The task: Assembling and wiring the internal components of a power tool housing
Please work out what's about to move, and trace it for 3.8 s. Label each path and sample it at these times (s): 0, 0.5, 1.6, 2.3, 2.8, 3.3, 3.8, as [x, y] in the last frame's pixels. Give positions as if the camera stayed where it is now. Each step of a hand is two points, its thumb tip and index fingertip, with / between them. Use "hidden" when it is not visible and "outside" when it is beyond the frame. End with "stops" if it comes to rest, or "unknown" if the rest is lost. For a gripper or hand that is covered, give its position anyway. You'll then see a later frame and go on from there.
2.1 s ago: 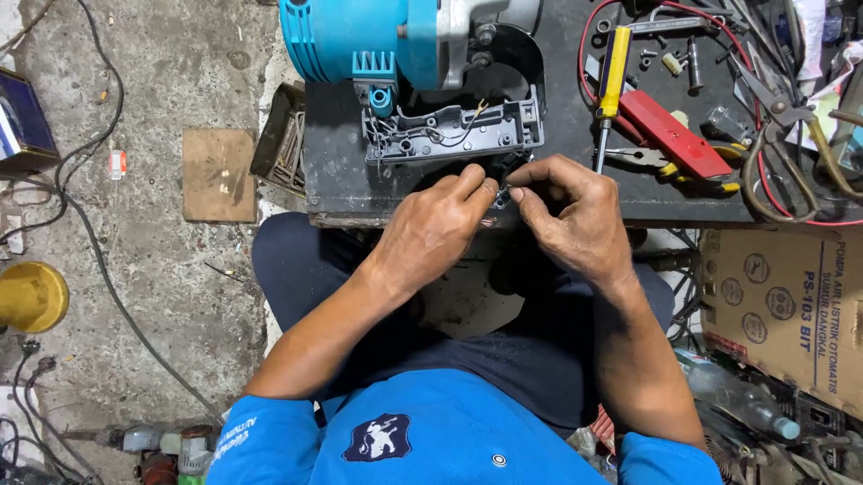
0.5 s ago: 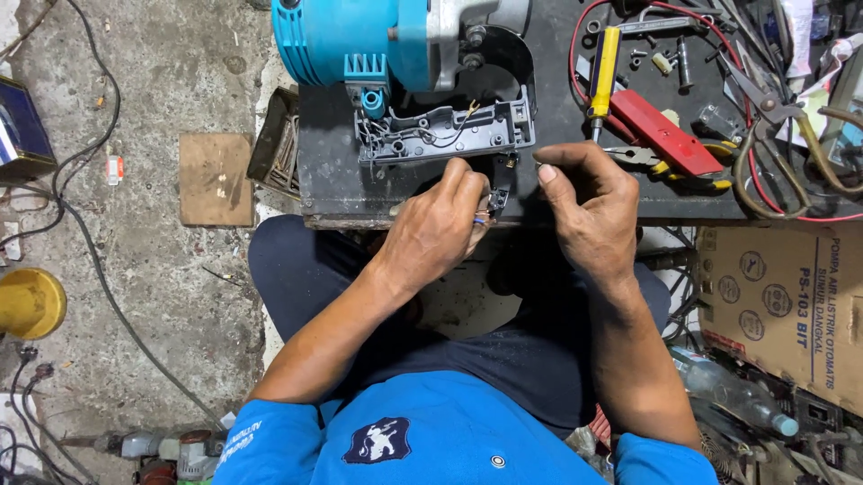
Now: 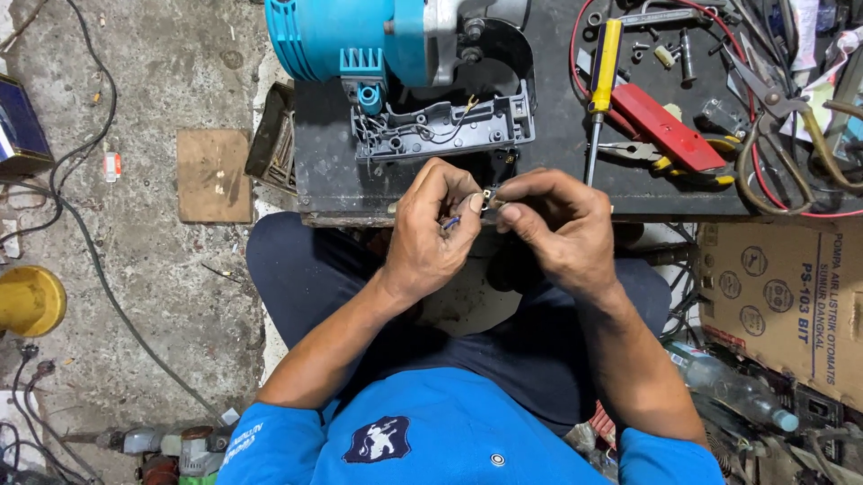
power cord with blue and brown wire ends: [461, 216] [468, 215] [472, 204] [487, 198] [499, 194] [504, 197] [506, 197]
left hand: [477, 192]/[477, 197] [486, 197]/[485, 200] [494, 190]/[505, 177] [486, 208]/[479, 161] [489, 194]/[492, 180] [495, 200]/[496, 188] [501, 204]/[500, 193]
right hand: [501, 208]/[500, 193] [498, 205]/[498, 194] [506, 192]/[514, 184] [522, 197]/[530, 189] [506, 202]/[515, 193] [510, 203]/[520, 192] [510, 195]/[517, 195]

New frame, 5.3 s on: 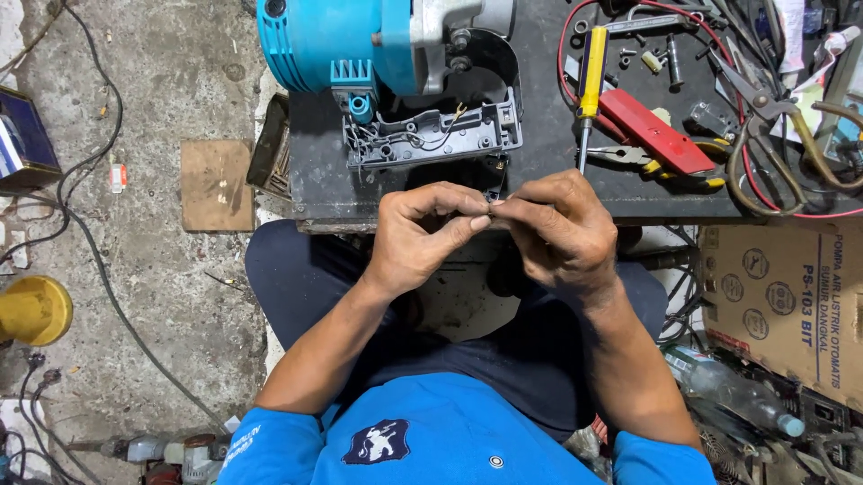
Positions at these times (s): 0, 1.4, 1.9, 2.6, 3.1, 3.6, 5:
power cord with blue and brown wire ends: [489, 210] [489, 212] [490, 214] [483, 214] [483, 215] [482, 213] [486, 229]
left hand: [490, 224]/[486, 211] [480, 210]/[488, 205] [484, 217]/[488, 205] [474, 217]/[482, 217] [470, 208]/[480, 206] [472, 214]/[480, 208] [481, 229]/[487, 221]
right hand: [500, 205]/[495, 208] [500, 209]/[497, 212] [503, 204]/[496, 212] [488, 223]/[490, 227] [509, 210]/[504, 202] [499, 220]/[495, 219] [500, 225]/[500, 223]

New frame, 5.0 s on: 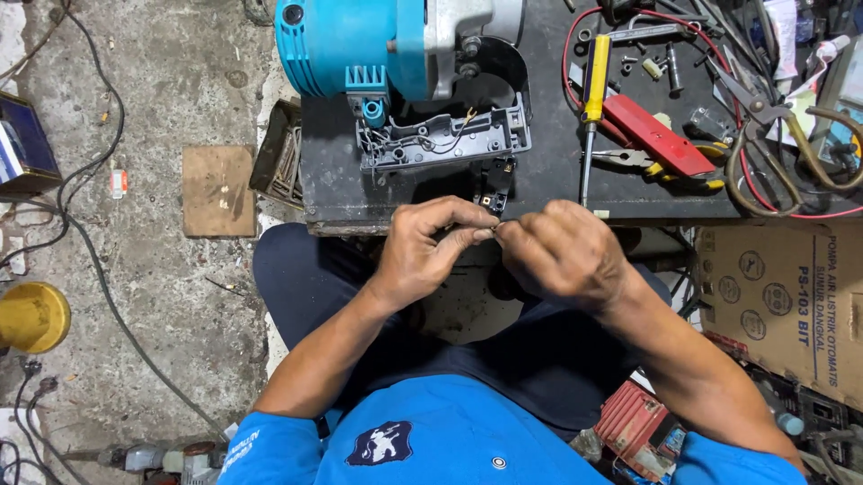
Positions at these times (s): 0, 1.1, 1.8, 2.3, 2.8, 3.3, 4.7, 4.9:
power cord with blue and brown wire ends: [494, 229] [499, 225] [505, 220] [496, 231] [473, 210] [485, 210] [496, 216] [493, 217]
red utility knife: [657, 136] [657, 136] [657, 136] [657, 136] [657, 136] [657, 136] [657, 136] [677, 123]
left hand: [488, 229]/[495, 221] [491, 227]/[498, 217] [495, 219]/[501, 217] [487, 233]/[491, 232] [462, 206]/[464, 199] [477, 210]/[475, 199] [489, 221]/[485, 211] [482, 229]/[481, 216]
right hand: [508, 225]/[507, 223] [517, 223]/[517, 225] [516, 221]/[516, 219] [509, 230]/[503, 237] [519, 213]/[517, 205] [531, 212]/[528, 204] [602, 174]/[603, 173] [651, 170]/[676, 141]

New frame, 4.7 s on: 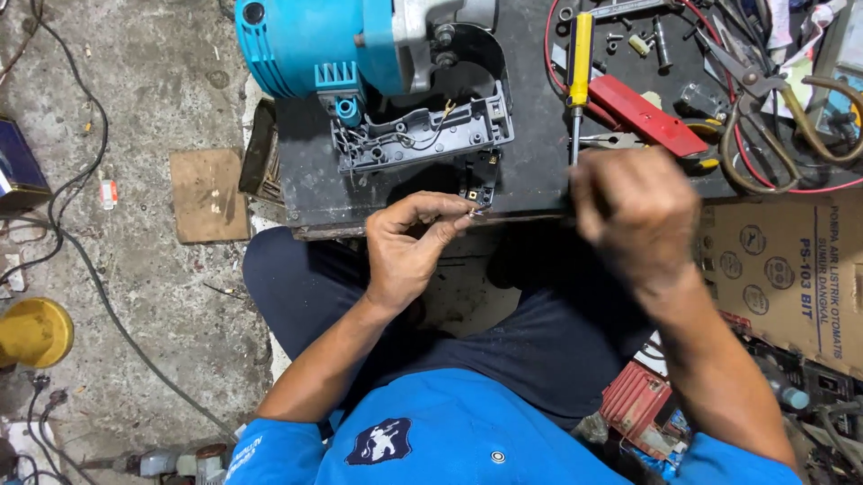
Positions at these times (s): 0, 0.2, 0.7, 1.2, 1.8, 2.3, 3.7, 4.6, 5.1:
power cord with blue and brown wire ends: [477, 212] [474, 213] [469, 208] [467, 205] [473, 204] [493, 222] [497, 222] [500, 222] [507, 245]
yellow and black needle-nose pliers: [631, 141] [636, 145] [636, 148] [643, 144] [679, 173] [574, 202] [557, 231] [577, 229] [570, 221]
red utility knife: [645, 115] [655, 107] [658, 101] stops
left hand: [470, 217]/[466, 207] [464, 225]/[462, 212] [463, 218]/[456, 205] [461, 215]/[454, 203] [465, 213]/[458, 203] [483, 226]/[481, 216] [492, 224]/[497, 211] [493, 218]/[499, 211] [501, 234]/[509, 234]
right hand: [583, 162]/[584, 162] [634, 156]/[657, 124] [626, 169]/[645, 126] [660, 178]/[673, 133] [679, 201]/[690, 155] [586, 160]/[579, 142] [577, 226]/[561, 210] [585, 250]/[570, 206] [591, 186]/[579, 171]

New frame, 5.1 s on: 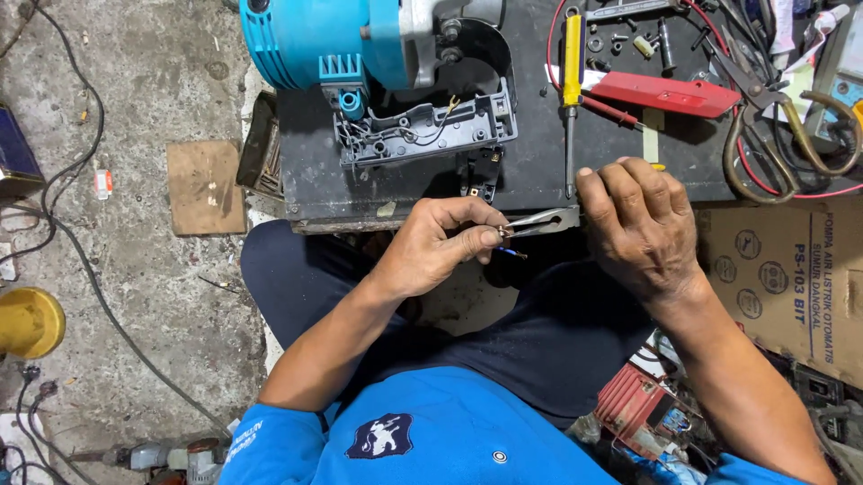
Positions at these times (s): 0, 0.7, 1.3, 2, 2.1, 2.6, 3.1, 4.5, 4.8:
power cord with blue and brown wire ends: [506, 241] [507, 225] [500, 216] [492, 197] [491, 196] [489, 198] [491, 196] [493, 194] [500, 200]
yellow and black needle-nose pliers: [569, 218] [565, 230] [546, 251] [625, 151] [622, 150] [625, 146] stops
large metal scissors: [758, 98] [758, 98] [758, 98] [758, 98] [758, 98] [758, 98] [758, 98] [785, 148] [595, 235]
left hand: [499, 230]/[508, 230] [503, 225]/[505, 217] [498, 217]/[495, 215] [483, 206]/[488, 184] [480, 204]/[482, 178] [473, 204]/[481, 183] [481, 196]/[483, 175] [478, 201]/[482, 180] [487, 207]/[489, 189]
right hand: [591, 183]/[578, 168] [585, 219]/[576, 208] [541, 268]/[551, 249] [596, 173]/[631, 137] [594, 176]/[630, 138] [615, 171]/[635, 133] [582, 179]/[592, 156] [739, 170]/[795, 175] [556, 258]/[598, 248]

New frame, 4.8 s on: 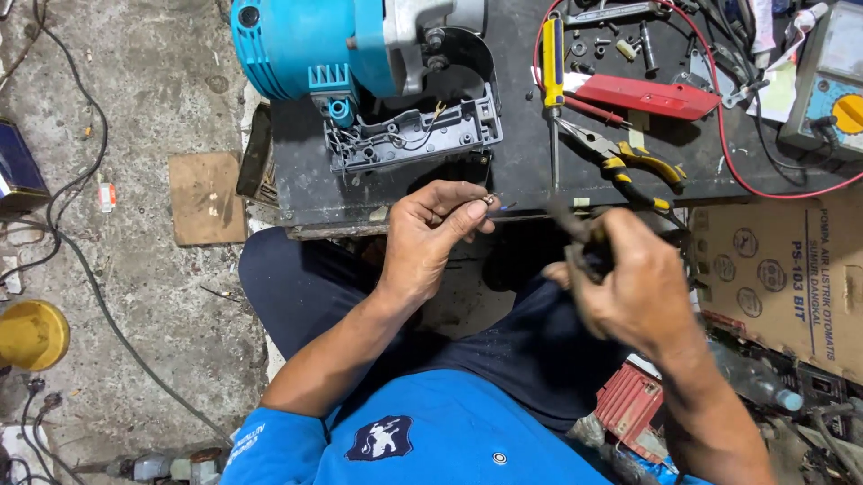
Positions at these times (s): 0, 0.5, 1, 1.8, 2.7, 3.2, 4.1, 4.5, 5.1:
power cord with blue and brown wire ends: [492, 205] [500, 211] [506, 211] [509, 221] [523, 218] [498, 211] [486, 244] [485, 234] [482, 229]
large metal scissors: [588, 237] [548, 244] [553, 248] [544, 249] [566, 252] [766, 95] [735, 96] stops
left hand: [480, 212]/[482, 194] [497, 217]/[498, 205] [505, 216]/[502, 206] [511, 227]/[506, 217] [517, 223]/[516, 209] [486, 216]/[486, 201] [479, 241]/[477, 229] [486, 245]/[473, 213] [474, 237]/[472, 226]
right hand: [550, 260]/[592, 250] [517, 275]/[570, 258] [520, 282]/[575, 266] [504, 276]/[560, 273] [531, 255]/[560, 278] [733, 133]/[780, 148] [504, 236]/[504, 241] [502, 227]/[505, 226] [516, 212]/[502, 206]

